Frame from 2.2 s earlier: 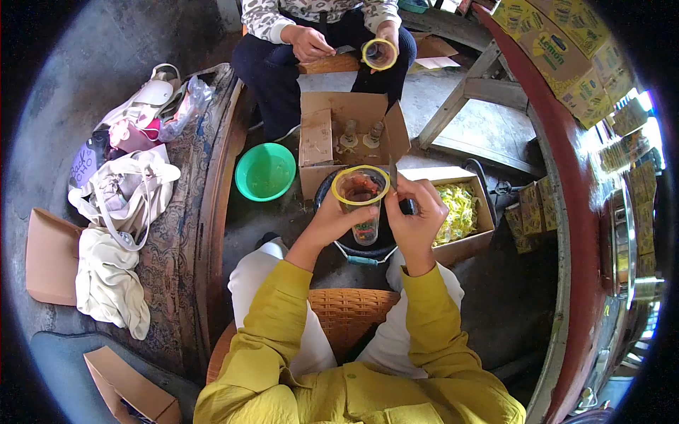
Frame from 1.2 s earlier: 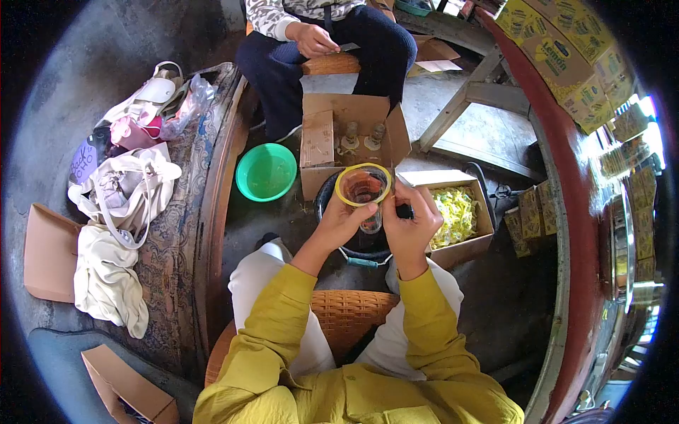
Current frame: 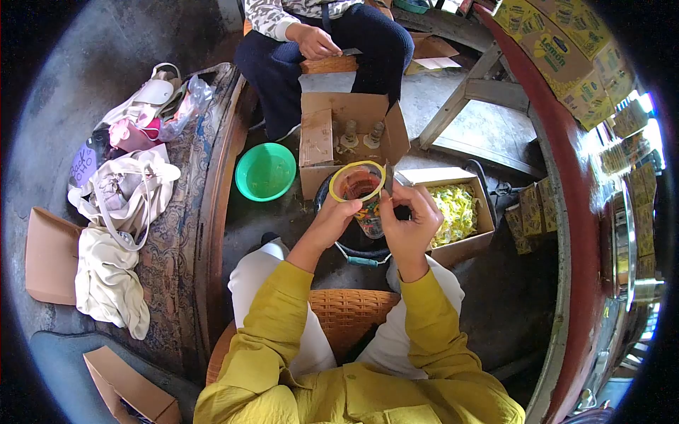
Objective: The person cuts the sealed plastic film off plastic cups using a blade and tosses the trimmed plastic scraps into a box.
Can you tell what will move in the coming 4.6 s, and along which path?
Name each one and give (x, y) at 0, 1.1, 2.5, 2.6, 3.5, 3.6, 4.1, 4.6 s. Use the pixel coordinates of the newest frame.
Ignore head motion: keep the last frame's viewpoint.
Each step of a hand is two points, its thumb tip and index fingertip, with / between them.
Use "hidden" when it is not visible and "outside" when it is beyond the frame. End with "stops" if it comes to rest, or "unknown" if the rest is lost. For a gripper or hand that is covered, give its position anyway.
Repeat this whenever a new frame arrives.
clear plastic cup with yellow rim: (361, 194) (358, 194) (357, 192) (358, 192) (358, 195) (362, 199) (366, 207) (368, 207)
left hand: (361, 201)/(365, 170) (367, 203)/(359, 171) (372, 206)/(359, 170) (372, 208)/(360, 171) (366, 210)/(362, 172) (368, 214)/(365, 176) (364, 200)/(370, 182) (361, 194)/(372, 178)

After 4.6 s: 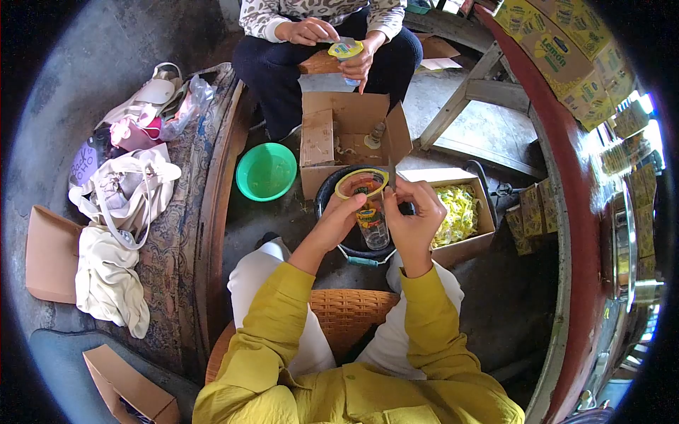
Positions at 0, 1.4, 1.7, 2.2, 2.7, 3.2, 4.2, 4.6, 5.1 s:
clear plastic cup with yellow rim: (368, 207) (359, 196) (360, 197) (356, 196) (357, 199) (359, 189) (361, 196) stops
left hand: (361, 193)/(372, 177) (371, 216)/(362, 175) (367, 216)/(361, 175) (368, 223)/(362, 179) (374, 223)/(366, 184) (373, 202)/(358, 169) (370, 214)/(367, 176) (364, 213)/(365, 175) (368, 205)/(364, 173)

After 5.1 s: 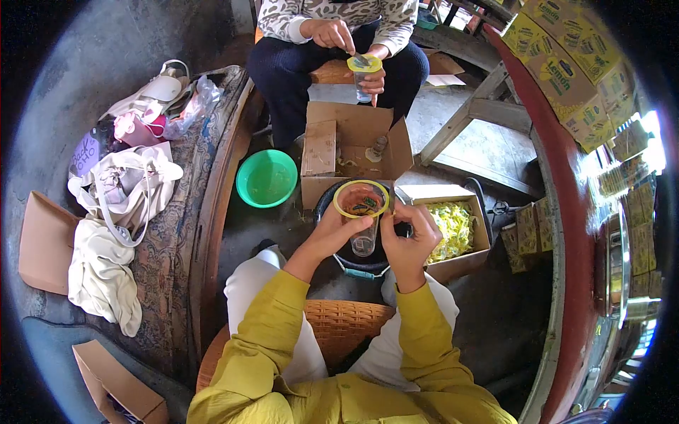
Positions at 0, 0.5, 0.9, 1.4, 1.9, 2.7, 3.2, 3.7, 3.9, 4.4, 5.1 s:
clear plastic cup with yellow rim: (362, 212) (363, 215) (361, 212) (362, 213) (334, 188) (305, 183) (303, 189) (347, 207) (364, 216) (381, 204) (380, 208)
metal cutter blade: (392, 200) (392, 199) (395, 198) (392, 197) (402, 200) (424, 222) (469, 208) (440, 194) (437, 195) (439, 193) (439, 201)
left hand: (372, 220)/(369, 188) (373, 231)/(373, 196) (363, 214)/(361, 183) (369, 223)/(363, 184) (344, 197)/(324, 161) (303, 179)/(291, 155) (304, 188)/(291, 161) (322, 177)/(346, 177) (340, 188)/(364, 191) (367, 192)/(388, 194) (375, 207)/(390, 217)
right hand: (388, 213)/(394, 203) (391, 210)/(396, 199) (392, 211)/(398, 199) (391, 211)/(395, 201) (399, 200)/(410, 184) (422, 221)/(427, 201) (456, 218)/(481, 193) (438, 196)/(461, 173) (435, 196)/(457, 174) (436, 194)/(459, 172) (436, 202)/(457, 187)

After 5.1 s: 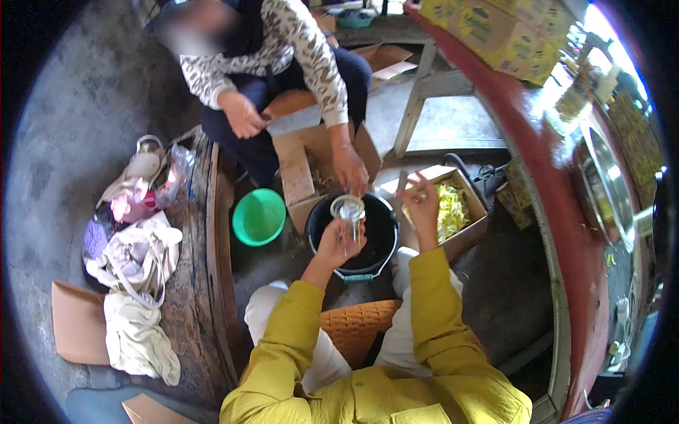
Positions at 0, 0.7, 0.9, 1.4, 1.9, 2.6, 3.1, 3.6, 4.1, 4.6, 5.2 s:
clear plastic cup with yellow rim: (349, 215) (340, 233) (344, 196) hidden hidden (592, 64) (600, 63) (600, 63) hidden hidden hidden
metal cutter blade: (400, 191) (409, 218) (415, 215) (420, 215) hidden hidden (416, 209) (410, 206) (400, 206) (386, 209) (390, 214)
left hand: (343, 216)/(361, 220) (333, 237)/(335, 240) (335, 215)/(330, 214) unknown
right hand: (397, 193)/(414, 172) (411, 218)/(417, 204) (417, 214)/(425, 202) (422, 215)/(431, 202) (414, 216)/(420, 202) (406, 215)/(413, 201) (418, 208)/(427, 198) (410, 205)/(420, 195) (397, 206)/(408, 191) (384, 210)/(394, 194) (386, 216)/(397, 199)

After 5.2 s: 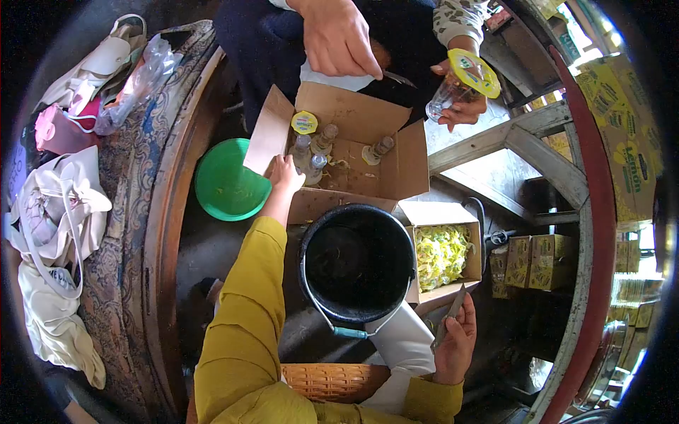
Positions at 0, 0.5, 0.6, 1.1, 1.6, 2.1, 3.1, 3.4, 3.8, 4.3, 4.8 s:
metal cutter blade: (451, 314) (440, 316) (439, 316) (446, 307) (421, 291) (411, 319) (414, 305) (432, 304) (436, 292) (437, 287) (425, 283)
plastic cup with yellow lemon seal: (301, 152) (304, 150) (304, 152) (372, 192) (370, 325) (368, 286) (371, 295) (369, 297) (370, 265) (394, 281) (388, 287)
open brown cardboard box of cups: (342, 152) (355, 151) stops
left hand: (301, 175)/(287, 153) (315, 172)/(318, 153) (315, 169)/(316, 151) (380, 191)/(379, 163) (387, 327)/(392, 298) (378, 299)/(380, 274) (375, 305)/(375, 288) (379, 292)/(366, 264) (336, 255)/(334, 241) (370, 275)/(357, 258) (365, 309)/(367, 272)
right hand: (450, 320)/(464, 293) (435, 324)/(453, 297) (433, 323)/(451, 296) (442, 318)/(463, 292) (420, 296)/(441, 267) (415, 328)/(435, 299) (417, 316)/(434, 291) (427, 306)/(447, 282) (442, 300)/(439, 272) (444, 290)/(442, 266) (431, 289)/(428, 265)

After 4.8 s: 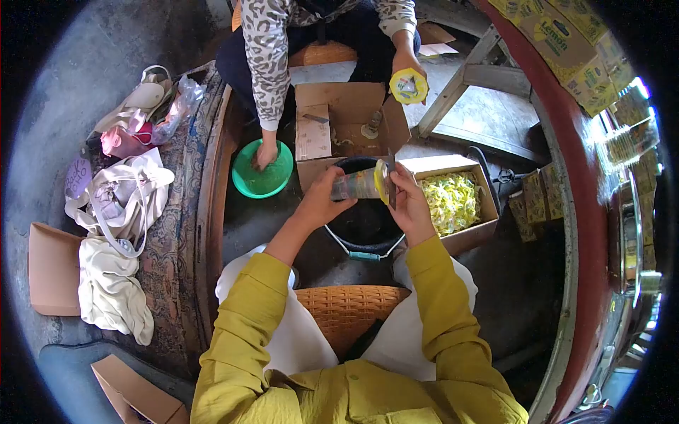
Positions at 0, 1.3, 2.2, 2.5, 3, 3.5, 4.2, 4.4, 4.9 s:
metal cutter blade: (392, 175) (361, 183) (360, 185) (357, 185) stops
plastic cup with yellow lemon seal: (364, 183) (352, 191) (354, 187) stops
left hand: (351, 203)/(343, 173) (370, 206)/(353, 169) (369, 203)/(345, 168) (367, 202)/(345, 166) (369, 203)/(346, 167) (367, 202)/(345, 166) stops
right hand: (394, 175)/(392, 164) (370, 195)/(367, 180) (370, 197)/(366, 181) (367, 198)/(363, 182) (366, 197)/(362, 180) (365, 200)/(362, 182) stops

